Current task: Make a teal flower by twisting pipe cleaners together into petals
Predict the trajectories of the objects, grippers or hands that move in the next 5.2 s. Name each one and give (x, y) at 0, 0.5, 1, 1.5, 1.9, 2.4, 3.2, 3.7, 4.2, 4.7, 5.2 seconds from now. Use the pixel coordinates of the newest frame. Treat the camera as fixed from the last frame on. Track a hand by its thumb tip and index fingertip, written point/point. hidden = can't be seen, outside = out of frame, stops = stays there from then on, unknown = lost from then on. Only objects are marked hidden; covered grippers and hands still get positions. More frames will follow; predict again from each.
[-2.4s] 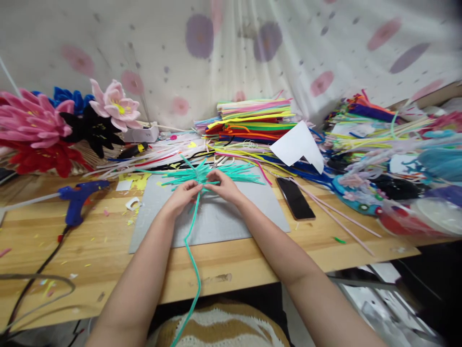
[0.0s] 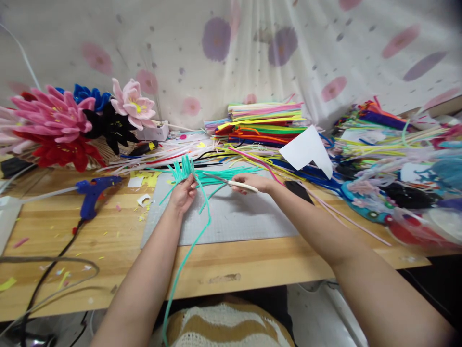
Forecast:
teal pipe cleaner flower with long stem: (184, 173) (182, 172) (182, 172) (181, 171) (181, 172) (181, 172) (184, 172) (194, 173) (206, 182) (216, 184) (216, 190)
white-handled scissors: (235, 184) (232, 190) (231, 191) (230, 190) (229, 189) (229, 187) (242, 183) (256, 164) (252, 157) (258, 163) (258, 163)
left hand: (195, 173)/(193, 179) (194, 172)/(191, 175) (194, 173)/(193, 174) (193, 172)/(192, 173) (193, 172)/(191, 174) (192, 173)/(191, 174) (198, 175)/(193, 175) (201, 178)/(196, 178) (205, 181)/(202, 181) (215, 185)/(212, 183) (212, 191)/(211, 186)
right hand: (230, 191)/(234, 191) (230, 184)/(231, 202) (229, 183)/(230, 203) (228, 183)/(229, 202) (228, 183)/(229, 201) (224, 184)/(228, 199) (238, 189)/(240, 193) (258, 168)/(257, 164) (248, 159)/(248, 151) (211, 175)/(211, 176) (214, 193)/(211, 181)

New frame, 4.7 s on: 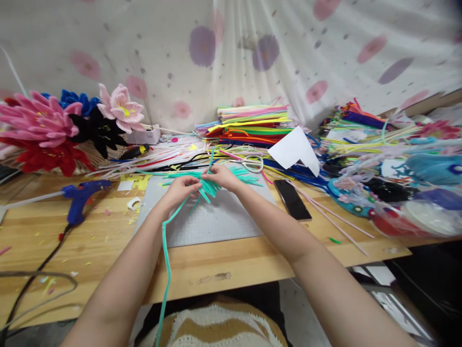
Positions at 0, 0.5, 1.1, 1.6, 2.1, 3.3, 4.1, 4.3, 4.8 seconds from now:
teal pipe cleaner flower with long stem: (206, 185) (206, 191) (203, 189) (199, 189) (193, 188) (185, 176) (193, 180) stops
left hand: (205, 186)/(202, 184) (203, 192)/(202, 188) (202, 184)/(202, 178) (199, 186)/(197, 192) (189, 191)/(186, 194) (187, 188)/(186, 186) (193, 190)/(190, 189) stops
right hand: (201, 177)/(201, 178) (204, 194)/(202, 183) (194, 199)/(193, 199) (191, 200)/(191, 201) (190, 199)/(200, 202) (202, 184)/(200, 185) (198, 189)/(198, 190) (197, 190)/(200, 180) (195, 188)/(198, 189)

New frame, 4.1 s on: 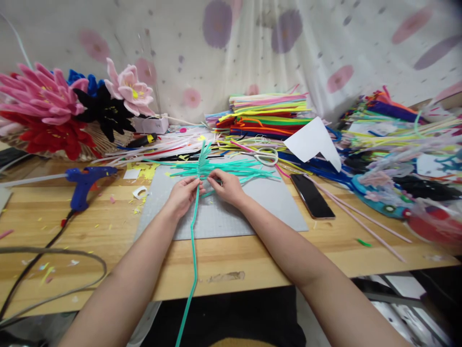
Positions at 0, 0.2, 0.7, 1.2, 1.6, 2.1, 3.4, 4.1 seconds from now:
right hand: (208, 179)/(207, 180) (206, 180)/(209, 170) (204, 177)/(207, 179) (205, 175)/(206, 181) (204, 177)/(208, 184) (205, 175)/(207, 180) stops

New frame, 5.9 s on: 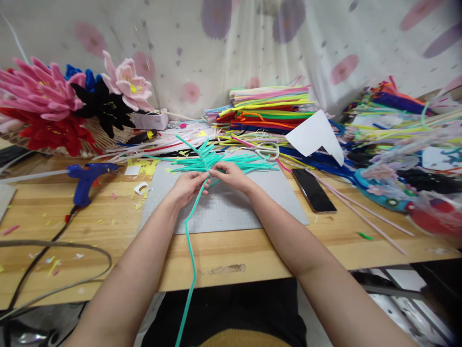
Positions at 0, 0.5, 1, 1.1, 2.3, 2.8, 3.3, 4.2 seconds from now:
teal pipe cleaner flower with long stem: (207, 161) (208, 162) (206, 161) (206, 162) (192, 163) (192, 162) (191, 162) (166, 160)
left hand: (212, 174)/(209, 178) (210, 177)/(210, 181) (210, 179)/(210, 184) (210, 179)/(209, 185) (203, 173)/(201, 175) (200, 174)/(200, 176) (199, 173)/(201, 175) (177, 164)/(180, 163)
right hand: (209, 171)/(212, 177) (210, 172)/(214, 178) (209, 174)/(212, 180) (209, 175)/(212, 181) (217, 168)/(213, 160) (217, 167)/(219, 168) (217, 165)/(218, 167) (238, 163)/(240, 163)

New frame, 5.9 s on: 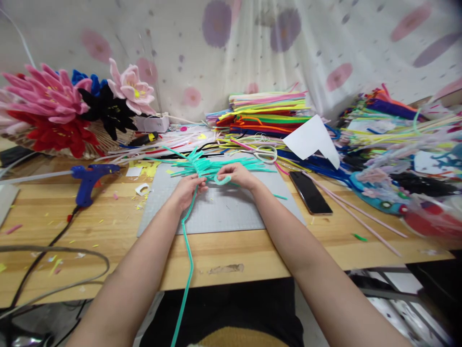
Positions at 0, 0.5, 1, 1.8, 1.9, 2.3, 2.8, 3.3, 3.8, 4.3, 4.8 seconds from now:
teal pipe cleaner flower with long stem: (198, 166) (196, 163) (194, 161) (196, 162) (198, 162) (204, 163) (206, 165) (207, 162) (207, 162) (210, 161) (213, 158)
single teal pipe cleaner: (223, 180) (189, 175) (186, 175) (187, 175) (187, 175) (190, 176) (193, 176) (195, 172) (195, 172) (196, 172) (199, 164)
left hand: (207, 179)/(205, 178) (207, 171)/(202, 177) (205, 169)/(200, 175) (202, 172)/(202, 177) (204, 172)/(203, 177) (207, 173)/(203, 177) (210, 175)/(207, 180) (208, 173)/(206, 179) stops
right hand: (216, 179)/(217, 180) (215, 170)/(219, 171) (214, 176)/(216, 175) (216, 168)/(216, 171) (217, 166)/(215, 169) (213, 177)/(217, 174) (206, 179)/(212, 182) (207, 178)/(212, 178) (207, 178)/(211, 178) (207, 176)/(211, 177) (207, 170)/(211, 171)

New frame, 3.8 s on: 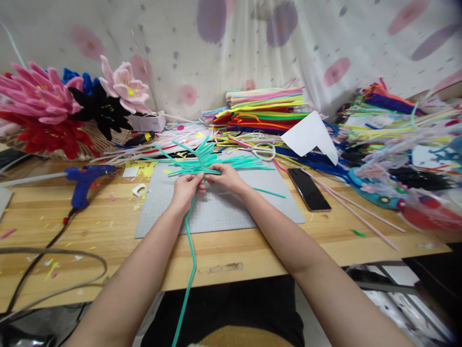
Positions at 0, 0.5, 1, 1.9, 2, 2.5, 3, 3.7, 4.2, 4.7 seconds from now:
teal pipe cleaner flower with long stem: (204, 161) (207, 159) (211, 156) (207, 155) (204, 154) (182, 152) (204, 160) (211, 158) (209, 159) (213, 158)
single teal pipe cleaner: (193, 172) (194, 171) (196, 163) (195, 165) (191, 164) (178, 161) (210, 179) (216, 181) stops
left hand: (205, 171)/(203, 178) (204, 172)/(201, 177) (203, 171)/(204, 169) (203, 167)/(203, 167) (203, 167)/(202, 168) (196, 164)/(194, 168) (204, 171)/(202, 175) (209, 176)/(208, 172) stops
right hand: (204, 177)/(208, 177) (204, 175)/(209, 176) (204, 169)/(209, 170) (205, 167)/(203, 166) (206, 168)/(203, 166) (204, 173)/(209, 169) (207, 176)/(209, 175) (208, 174)/(208, 171) (208, 171)/(209, 174) (208, 172)/(211, 172)

